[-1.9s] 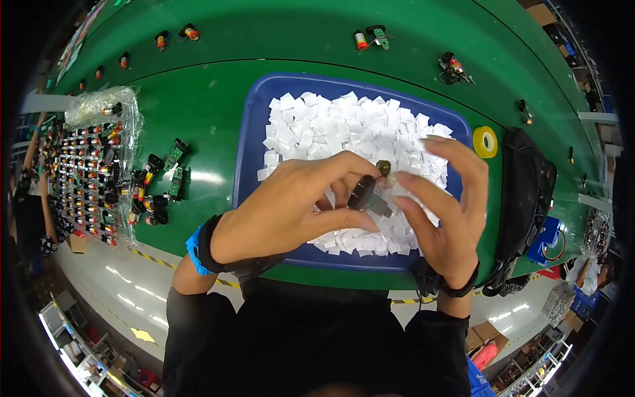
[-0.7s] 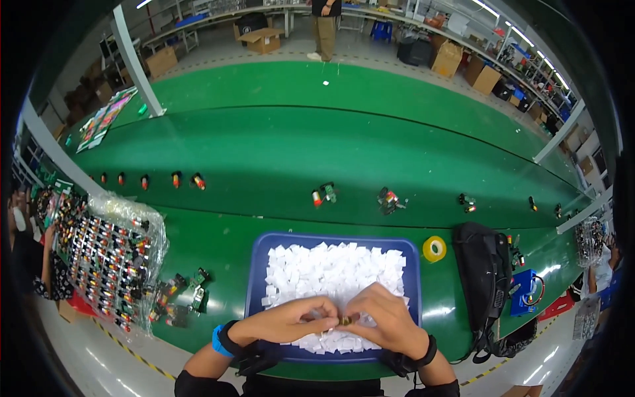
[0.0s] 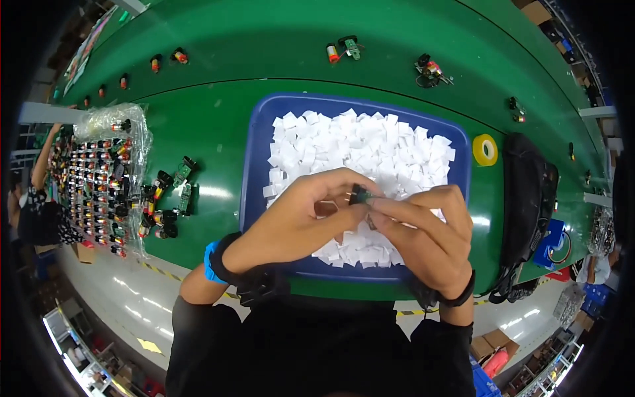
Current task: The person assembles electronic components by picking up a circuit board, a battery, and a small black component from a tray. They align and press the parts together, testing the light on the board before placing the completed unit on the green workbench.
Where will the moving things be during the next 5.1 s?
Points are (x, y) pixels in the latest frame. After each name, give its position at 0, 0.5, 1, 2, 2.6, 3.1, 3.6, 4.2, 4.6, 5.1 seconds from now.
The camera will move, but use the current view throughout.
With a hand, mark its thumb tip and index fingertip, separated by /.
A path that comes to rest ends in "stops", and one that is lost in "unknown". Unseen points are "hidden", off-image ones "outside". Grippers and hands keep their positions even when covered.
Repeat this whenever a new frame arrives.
circuit board unit with silver-red battery: (361, 197) (358, 196) (383, 193) (381, 194) (369, 231) (249, 30) (234, 28) stops
circuit board unit with yellow-red battery: (342, 50) (342, 50) (342, 50) (342, 50) (342, 50) (342, 50) (310, 44) (400, 220) (403, 205) (377, 181)
left hand: (360, 207)/(376, 193) (365, 224)/(379, 192) (362, 217)/(363, 178) (361, 226)/(371, 194) (369, 252)/(367, 235) (267, 30)/(259, 31) (298, 59)/(293, 40) (348, 220)/(363, 207) (351, 207)/(355, 194) (359, 199)/(364, 181)
right hand: (389, 220)/(388, 209) (389, 214)/(388, 206) (380, 225)/(396, 199) (383, 228)/(400, 195) (380, 241)/(386, 219) (388, 212)/(396, 189) (389, 210)/(392, 192) (380, 222)/(383, 210) (388, 223)/(392, 211) (387, 205)/(390, 191)

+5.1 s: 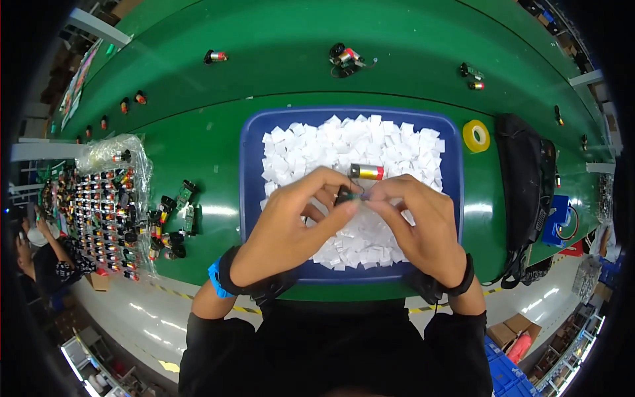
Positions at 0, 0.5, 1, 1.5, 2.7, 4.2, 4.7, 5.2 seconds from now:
circuit board unit with yellow-red battery: (359, 185) (366, 198) (362, 214) (352, 210) (365, 216) (205, 64) stops
circuit board unit with yellow-red battery and blue wire: (342, 55) (342, 55) (342, 55) (342, 55) (342, 55) (342, 55) (258, 55) (224, 77)
circuit board with dangling silver-red battery: (350, 66) (350, 66) (350, 66) (350, 66) (350, 66) (401, 200) (501, 325) hidden
left hand: (348, 204)/(352, 186) (351, 213)/(351, 204) (349, 219)/(350, 213) (344, 211)/(358, 191) (351, 230)/(360, 193) (382, 193)/(404, 163) (261, 62)/(262, 45) (232, 80)/(225, 71)
right hand: (378, 206)/(378, 192) (374, 208)/(379, 182) (373, 225)/(384, 207) (374, 231)/(379, 223) (373, 229)/(378, 209) (410, 196)/(379, 159) (508, 320)/(506, 316) (612, 253)/(607, 233)

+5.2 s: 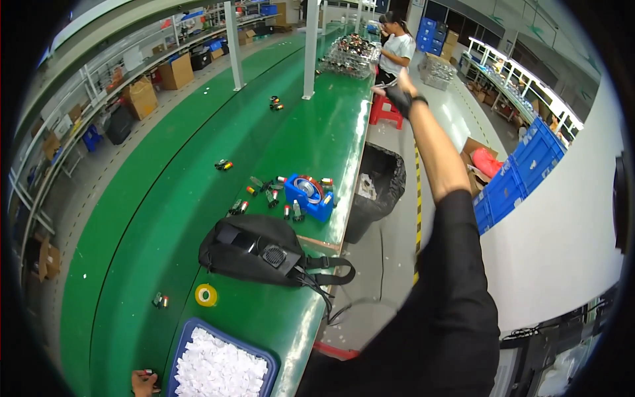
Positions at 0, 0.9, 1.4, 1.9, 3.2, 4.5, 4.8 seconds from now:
circuit board unit with yellow-red battery and blue wire: (150, 378) (173, 394) outside (203, 381) (212, 379) stops
left hand: (154, 376)/(147, 374) (186, 394)/(162, 381) outside (204, 394)/(192, 380) outside/(213, 391) (213, 392)/(205, 388) (207, 391)/(204, 388)
right hand: (399, 65)/(379, 72) (193, 287)/(178, 268) outside/(201, 393) (208, 383)/(191, 375) (214, 383)/(196, 365) (219, 385)/(203, 377) (216, 386)/(204, 377)

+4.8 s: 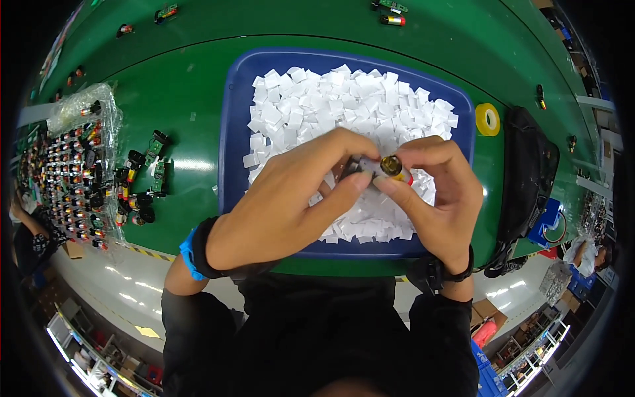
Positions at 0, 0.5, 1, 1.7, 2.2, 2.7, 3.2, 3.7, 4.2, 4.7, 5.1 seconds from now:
circuit board unit with yellow-red battery and blue wire: (377, 171) (374, 180) (372, 184) (343, 192) (342, 195) (337, 204) (350, 189) (356, 186) (370, 187) (373, 185) (362, 181)
left hand: (364, 179)/(363, 164) (357, 185)/(358, 172) (348, 187)/(356, 166) (325, 171)/(337, 151) (310, 176)/(319, 173) (324, 173)/(354, 176) (343, 189)/(360, 175) (343, 194)/(363, 170) (353, 208)/(376, 172) (360, 202)/(382, 166) (357, 210)/(373, 168)
right hand: (377, 186)/(397, 159) (371, 202)/(392, 170) (373, 206)/(393, 177) (366, 213)/(369, 197) (368, 222)/(374, 212) (362, 233)/(360, 224) (370, 212)/(372, 199) (370, 209)/(370, 188) (378, 204)/(393, 176) (381, 204)/(390, 176) (382, 197)/(382, 173)

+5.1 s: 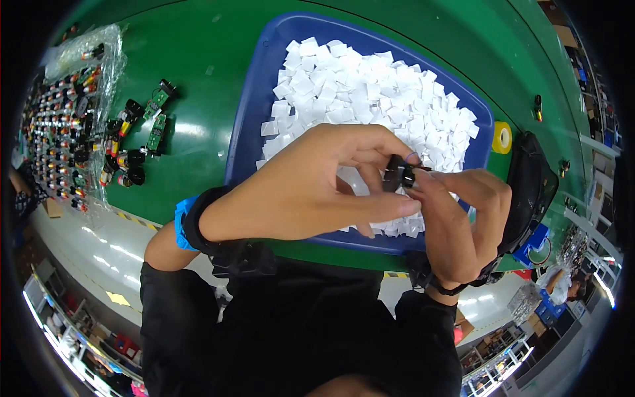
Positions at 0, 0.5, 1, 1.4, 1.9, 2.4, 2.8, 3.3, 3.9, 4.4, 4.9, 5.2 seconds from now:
circuit board unit with yellow-red battery and blue wire: (402, 175) (414, 171) (394, 164) (395, 183) (412, 186) (430, 46) (446, 201) (378, 171) outside hidden hidden hidden
left hand: (395, 203)/(412, 164) (392, 188)/(407, 143) (376, 182)/(396, 135) (383, 200)/(420, 158) (417, 208)/(419, 179) (384, 70)/(378, 51) (424, 219)/(415, 178) (342, 169)/(349, 147) outside outside outside outside
right hand: (414, 194)/(429, 172) (407, 203)/(444, 175) (411, 192)/(416, 168) (408, 199)/(407, 189) (396, 215)/(434, 167) (428, 199)/(461, 165) (430, 190)/(444, 178) (394, 184)/(400, 171) (473, 263)/(491, 250) (525, 260)/(528, 257) (524, 243)/(522, 241) (529, 251)/(527, 247)

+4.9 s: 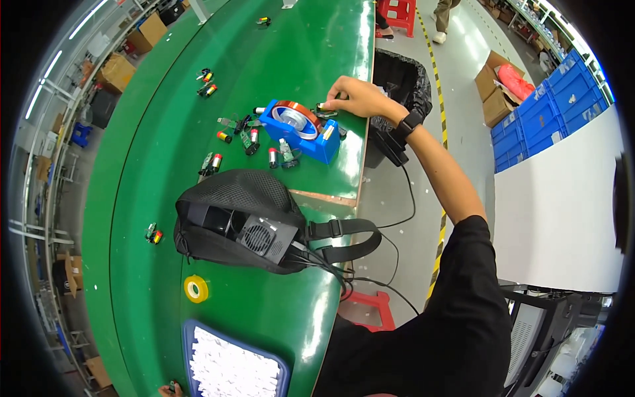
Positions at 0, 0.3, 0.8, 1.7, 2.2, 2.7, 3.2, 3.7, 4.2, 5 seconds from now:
circuit board with dangling silver-red battery: (326, 110) (330, 103) (328, 96) (346, 84) (282, 288) (282, 285) (282, 285) (290, 291) (284, 231) (312, 81)
circuit board with loose yellow-red battery: (172, 387) (172, 387) (173, 387) (172, 393) (171, 393) (172, 396) outside outside outside outside
left hand: (175, 386)/(171, 387) (169, 387)/(166, 386) (175, 388)/(171, 385) (176, 390)/(170, 389) (178, 388)/(171, 389) (178, 389)/(173, 391) outside outside/(158, 395) outside/(160, 395) outside
right hand: (331, 98)/(334, 94) (337, 84)/(337, 84) (331, 95)/(340, 88) (356, 81)/(346, 87) (281, 286)/(280, 278) (282, 157)/(265, 131) (258, 195)/(242, 169) (293, 305)/(279, 286) (283, 270)/(269, 245) (305, 110)/(329, 47)

